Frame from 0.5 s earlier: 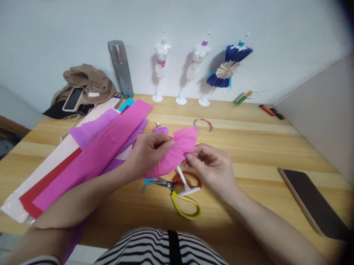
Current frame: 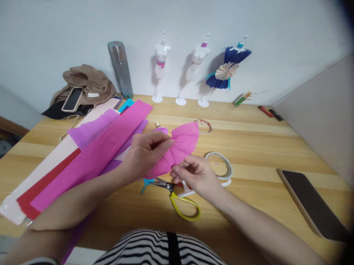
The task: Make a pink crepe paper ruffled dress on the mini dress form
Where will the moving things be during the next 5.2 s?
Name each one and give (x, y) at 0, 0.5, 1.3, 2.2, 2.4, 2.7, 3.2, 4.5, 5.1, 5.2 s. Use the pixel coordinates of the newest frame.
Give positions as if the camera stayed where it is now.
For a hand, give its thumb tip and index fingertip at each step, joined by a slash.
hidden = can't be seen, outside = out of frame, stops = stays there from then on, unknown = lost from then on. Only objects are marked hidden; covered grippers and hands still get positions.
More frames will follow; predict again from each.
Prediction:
pink crepe paper ruffle: (176, 149) (155, 125) (167, 182) (152, 181) (152, 177) (154, 180) (158, 177) (161, 173) (152, 179) (153, 171)
mini dress form with purple and red dress: (162, 132) (162, 132) (162, 132) (166, 147) stops
left hand: (170, 140)/(167, 150) (151, 115)/(149, 124) (176, 173)/(166, 177) (156, 171)/(149, 170) (154, 168)/(148, 168) (158, 171)/(152, 171) (163, 166)/(157, 168) (161, 163)/(156, 166) (160, 168)/(149, 173) (159, 159)/(149, 165)
right hand: (168, 168)/(173, 173) (190, 166)/(180, 158) (188, 168)/(187, 175) (174, 178)/(176, 182) (177, 172)/(179, 177) (177, 170)/(178, 173) (178, 169)/(167, 167) (179, 168)/(172, 173) (182, 165)/(190, 173) (179, 166)/(188, 175)

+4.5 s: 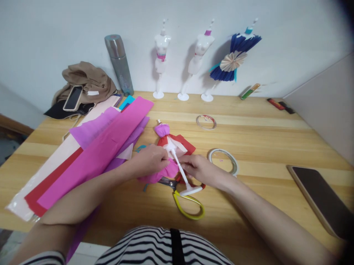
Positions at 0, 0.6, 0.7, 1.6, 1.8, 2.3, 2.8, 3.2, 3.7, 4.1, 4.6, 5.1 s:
pink crepe paper ruffle: (164, 172) (153, 179) (154, 170) (146, 141) (145, 137) (174, 152) (166, 160) (164, 152) (170, 148) (168, 136) (174, 116) (171, 116)
left hand: (163, 161)/(158, 164) (161, 167)/(150, 172) (160, 158)/(150, 164) (154, 129)/(144, 137) (150, 126)/(142, 134) (167, 150)/(159, 157) (171, 154)/(165, 158) (175, 158)/(166, 157) (167, 152)/(164, 138) (164, 136)/(157, 138) (170, 113)/(166, 113) (173, 113)/(169, 112)
right hand: (181, 166)/(175, 171) (185, 163)/(194, 171) (182, 164)/(192, 173) (179, 168)/(189, 175) (176, 168)/(185, 176) (181, 153)/(175, 141) (173, 151)/(174, 157) (173, 152)/(173, 159) (177, 150)/(179, 157) (187, 118)/(191, 123) (183, 106)/(185, 110) (176, 112)/(180, 115)

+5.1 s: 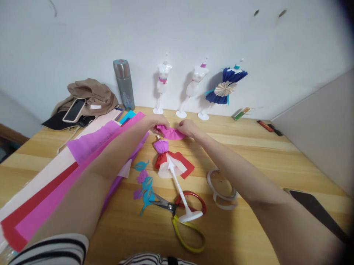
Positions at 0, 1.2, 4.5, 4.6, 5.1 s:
pink crepe paper ruffle: (170, 132) (167, 130) (161, 132) (160, 134) (165, 137)
right hand: (175, 128)/(179, 132) (175, 127)/(175, 126) (167, 133)/(166, 130) (167, 134)/(164, 128) (177, 186)/(186, 195)

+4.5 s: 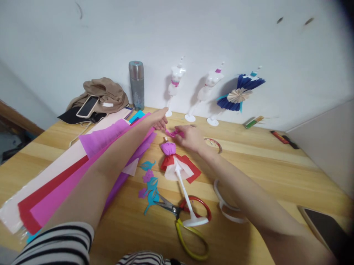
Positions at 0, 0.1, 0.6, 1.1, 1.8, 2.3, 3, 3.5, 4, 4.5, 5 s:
mini dress form with purple and red dress: (174, 162) (174, 162) (175, 164) (178, 158) (207, 118) (204, 108) (191, 96) (188, 91) (193, 94) (204, 100) (206, 103)
scissors with yellow and red handles: (183, 218) (183, 218) (183, 218) (183, 218) (183, 218) (183, 218) (183, 220) (196, 224) (236, 182) (224, 173) (226, 174)
right hand: (176, 135)/(174, 132) (176, 137)/(173, 130) (184, 189)/(192, 200) (185, 192)/(198, 201) (196, 157)/(202, 165) (225, 143)/(211, 149) (194, 218)/(180, 210) (203, 220)/(196, 216) (222, 187)/(219, 180) (215, 171)/(211, 171) (215, 169)/(211, 170)

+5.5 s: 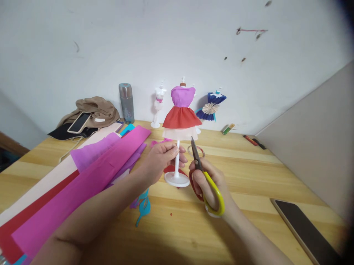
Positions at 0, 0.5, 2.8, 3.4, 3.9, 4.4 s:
mini dress form with purple and red dress: (181, 118) (182, 119) (182, 122) (179, 124) (177, 125) (180, 127)
scissors with yellow and red handles: (201, 174) (200, 174) (200, 182) (197, 183) stops
left hand: (185, 147)/(183, 152) (186, 148)/(183, 153) (189, 155)/(189, 158) (193, 155)/(185, 153) (192, 155)/(186, 154) (194, 157)/(188, 158)
right hand: (191, 169)/(191, 174) (191, 172)/(189, 173) (194, 180)/(193, 183) (200, 180)/(185, 185) (199, 178)/(184, 184) (200, 176)/(185, 183)

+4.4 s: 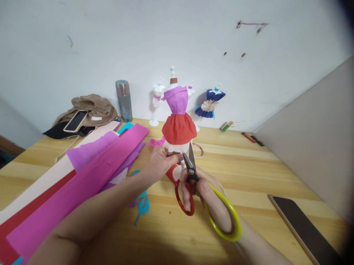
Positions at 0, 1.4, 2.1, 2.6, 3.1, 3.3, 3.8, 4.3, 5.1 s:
mini dress form with purple and red dress: (179, 124) (179, 125) (177, 123) (176, 119) (174, 114) (172, 114) (177, 118) (162, 106) (176, 121)
scissors with yellow and red handles: (196, 185) (196, 188) (196, 191) (202, 195) (207, 198) (207, 184) (200, 172) (198, 205) (196, 183)
left hand: (194, 155)/(187, 157) (189, 156)/(184, 157) (189, 154)/(184, 154) (180, 146)/(182, 148) (173, 141)/(175, 145) (173, 141)/(175, 144) (178, 145)/(180, 147) (168, 135)/(169, 137) (188, 152)/(183, 151)
right hand: (200, 175)/(184, 182) (195, 181)/(185, 187) (195, 184)/(184, 191) unknown

